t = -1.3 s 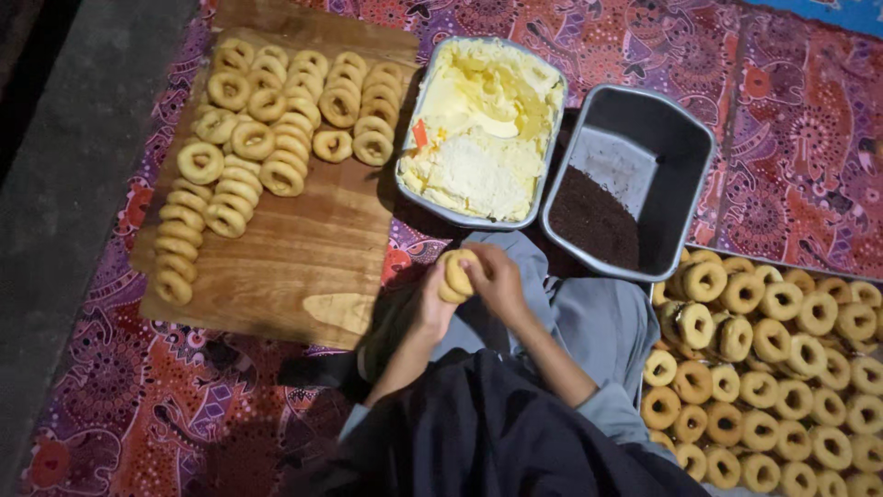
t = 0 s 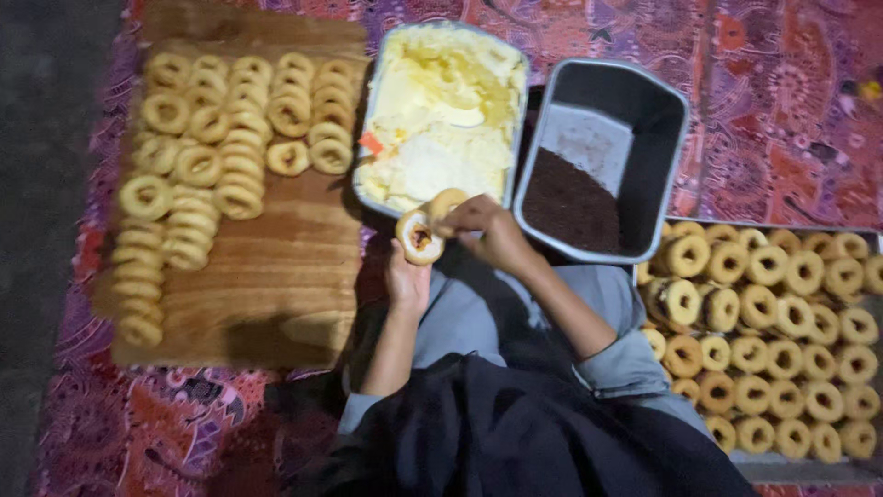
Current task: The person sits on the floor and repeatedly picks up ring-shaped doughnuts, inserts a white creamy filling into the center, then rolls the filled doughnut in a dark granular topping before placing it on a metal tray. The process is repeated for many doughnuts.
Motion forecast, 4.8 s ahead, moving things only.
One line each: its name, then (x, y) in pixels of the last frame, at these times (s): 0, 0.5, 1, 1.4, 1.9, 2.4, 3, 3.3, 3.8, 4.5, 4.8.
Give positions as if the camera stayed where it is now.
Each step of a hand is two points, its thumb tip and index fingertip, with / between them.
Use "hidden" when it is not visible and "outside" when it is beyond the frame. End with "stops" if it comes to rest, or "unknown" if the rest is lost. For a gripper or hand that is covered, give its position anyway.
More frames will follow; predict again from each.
ring doughnut top half: (447, 210) (590, 206) (585, 191) (716, 241) (843, 312) (820, 301) stops
ring doughnut bottom half: (419, 239) (571, 184) (579, 203) (697, 249) hidden hidden hidden hidden hidden hidden hidden
ring doughnut bottom half: (287, 157) (287, 157) (287, 157) (287, 157) (287, 157) (268, 152) (311, 161) (382, 249) (411, 286) (391, 235) (387, 239)
ring doughnut top half: hidden hidden hidden hidden hidden hidden hidden hidden (425, 277) (431, 164) (388, 204)
left hand: (393, 236)/(415, 218) (568, 202)/(559, 196) (560, 193)/(574, 187) (605, 200)/(597, 172) (383, 251)/(383, 242) (288, 156)/(255, 144) (311, 168)/(285, 170) (381, 253)/(362, 257) (387, 274)/(402, 257) (360, 237)/(379, 221) (356, 240)/(375, 221)
right hand: (452, 242)/(438, 228) (604, 201)/(601, 193) (619, 198)/(634, 178) (744, 256)/(736, 248) (856, 306)/(841, 302) (871, 306)/(881, 305) (657, 246)/(662, 238) (438, 292)/(434, 275) (434, 302)/(436, 285) (422, 199)/(413, 183) (404, 224)/(394, 209)

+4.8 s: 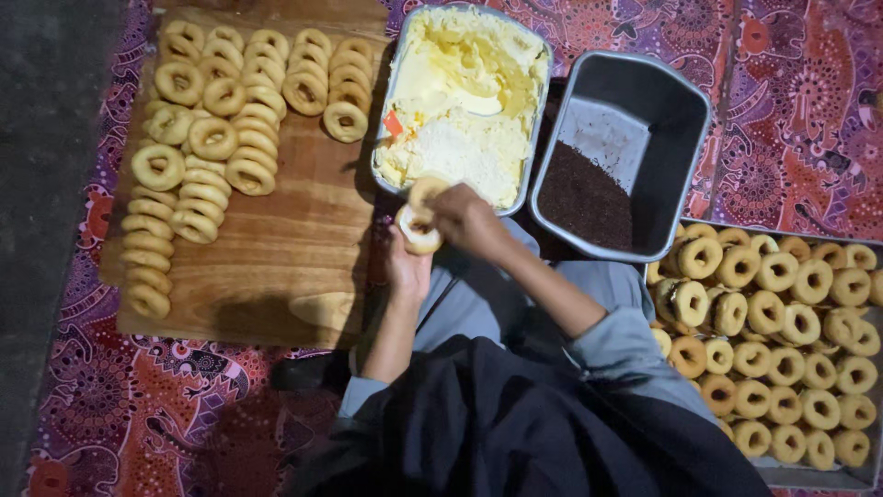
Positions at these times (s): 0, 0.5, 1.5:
ring doughnut bottom half: (418, 231) (436, 224) (614, 180)
ring doughnut top half: (429, 196) (476, 196) (637, 207)
left hand: (389, 229)/(408, 212) (405, 226)/(420, 207) (580, 187)/(574, 186)
right hand: (443, 217)/(435, 201) (473, 226)/(470, 206) (656, 210)/(651, 193)

